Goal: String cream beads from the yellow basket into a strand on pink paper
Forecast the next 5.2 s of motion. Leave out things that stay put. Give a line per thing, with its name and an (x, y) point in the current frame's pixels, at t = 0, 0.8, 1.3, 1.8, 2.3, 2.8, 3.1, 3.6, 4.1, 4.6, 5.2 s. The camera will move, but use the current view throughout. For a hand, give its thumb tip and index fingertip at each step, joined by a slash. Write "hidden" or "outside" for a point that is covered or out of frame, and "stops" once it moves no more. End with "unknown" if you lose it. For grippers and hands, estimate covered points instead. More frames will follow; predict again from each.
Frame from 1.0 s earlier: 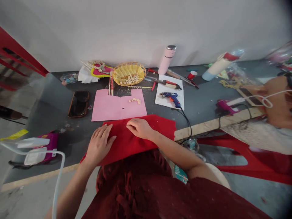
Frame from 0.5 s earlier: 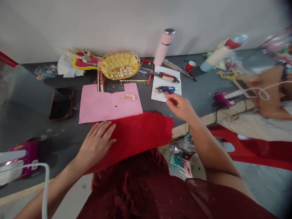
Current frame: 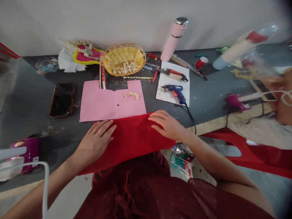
red cloth: (130, 139) (129, 143) (130, 140) (127, 141) (125, 146) (120, 147) stops
pink paper sheet: (113, 102) (113, 102) (113, 102) (113, 102) (113, 102) (113, 102) (113, 102) (113, 102) (113, 103) (114, 107) (115, 112)
left hand: (111, 137)/(116, 127) (106, 141)/(110, 133) (103, 142)/(106, 131) (110, 143)/(112, 129) (98, 144)/(106, 138) (91, 136)/(100, 131) (98, 135)/(104, 125) (109, 133)/(113, 123) (94, 122)/(100, 120) (93, 127)/(100, 126) (96, 132)/(105, 131)
right hand: (153, 126)/(147, 120) (149, 123)/(143, 118) (137, 70)/(135, 70) (144, 129)/(139, 123) (142, 145)/(136, 134) (140, 132)/(137, 127) (140, 130)/(137, 121) (140, 125)/(135, 123) (145, 116)/(140, 116) (146, 117)/(143, 118) (149, 120)/(143, 121)

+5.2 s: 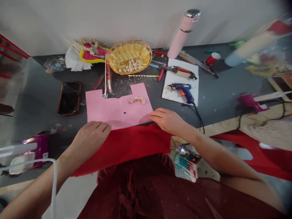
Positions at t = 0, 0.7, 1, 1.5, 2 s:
cream bead strand: (137, 99) (143, 97) (145, 96) (146, 96) (141, 92)
left hand: (101, 131)/(110, 130) (133, 104)/(135, 97) (135, 104)/(140, 95) (135, 108)/(145, 101) (135, 108)/(145, 103)
right hand: (154, 120)/(148, 120) (156, 127)/(149, 124) (191, 102)/(191, 95) (195, 95)/(192, 92) (192, 101)/(190, 97)

